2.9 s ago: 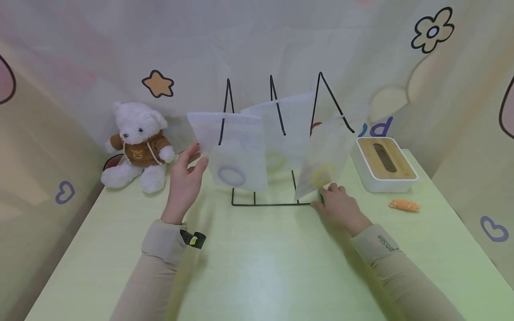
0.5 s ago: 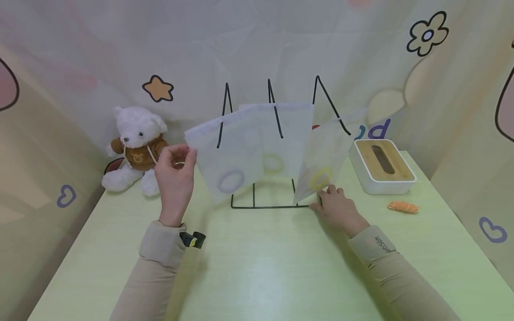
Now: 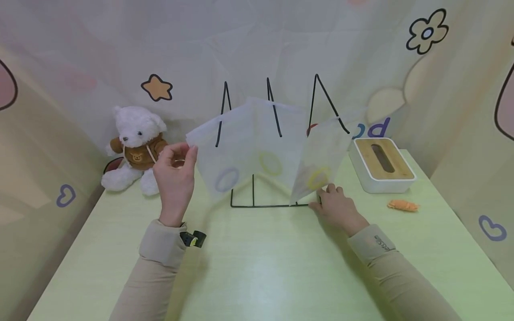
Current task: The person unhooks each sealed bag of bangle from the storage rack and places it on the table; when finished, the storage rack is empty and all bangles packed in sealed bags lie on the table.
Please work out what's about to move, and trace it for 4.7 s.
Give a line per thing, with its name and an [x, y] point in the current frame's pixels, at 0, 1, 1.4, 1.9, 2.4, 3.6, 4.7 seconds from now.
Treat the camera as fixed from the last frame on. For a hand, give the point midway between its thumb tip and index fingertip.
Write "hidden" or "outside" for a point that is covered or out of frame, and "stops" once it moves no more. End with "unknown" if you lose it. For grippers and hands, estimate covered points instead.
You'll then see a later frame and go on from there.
sealed bag with purple bangle: [225, 153] [223, 158] [224, 165] [223, 171] [221, 175] [218, 185] [193, 200]
left hand: [200, 149] [201, 149] [200, 151] [197, 155] [195, 158] [190, 164] [156, 186]

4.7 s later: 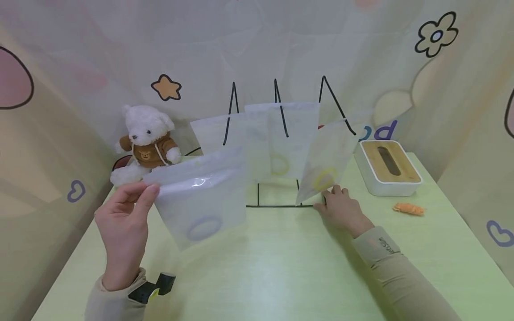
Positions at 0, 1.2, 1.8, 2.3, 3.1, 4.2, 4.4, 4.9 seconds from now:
sealed bag with purple bangle: [201, 198] hidden hidden [132, 246] [141, 238] [153, 257] stops
left hand: [165, 183] [121, 208] [97, 216] [87, 214] [92, 205] [131, 209] stops

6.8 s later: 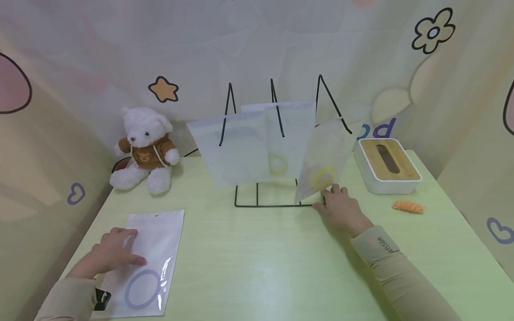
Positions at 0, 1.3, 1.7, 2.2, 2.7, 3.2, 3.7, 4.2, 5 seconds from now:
left hand: [153, 240] [186, 149] [193, 140] [200, 135] [203, 134] [204, 134] [208, 135] stops

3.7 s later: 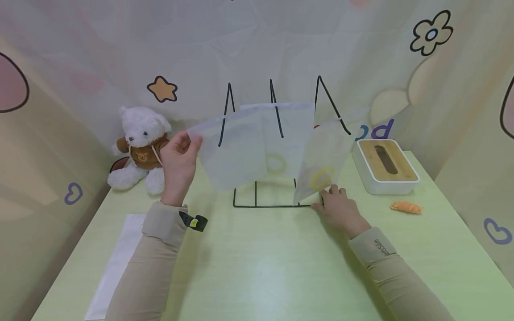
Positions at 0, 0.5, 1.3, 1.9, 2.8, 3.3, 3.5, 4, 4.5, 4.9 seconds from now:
sealed bag with white bangle: [231, 150] [231, 151] [230, 153] [229, 160] [227, 166] [225, 169] [224, 172] [224, 176] [223, 178] [222, 181]
left hand: [207, 135] [209, 136] [207, 137] [205, 140] [201, 144] [200, 149] [199, 151] [198, 154] [196, 154] [194, 160]

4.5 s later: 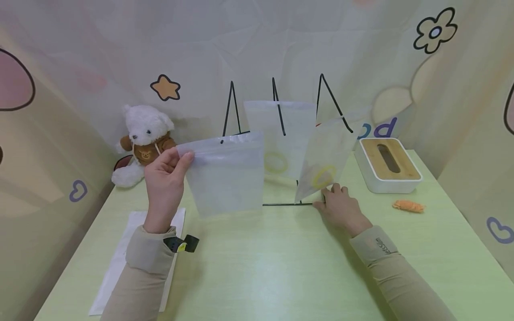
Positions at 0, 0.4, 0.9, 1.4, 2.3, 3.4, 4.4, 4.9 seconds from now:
sealed bag with white bangle: [226, 176] [224, 179] [219, 192] [220, 196] [222, 194] [214, 221] [208, 250] [207, 252]
left hand: [199, 153] [197, 158] [192, 170] [194, 173] [198, 165] [199, 188] [195, 205] [197, 200]

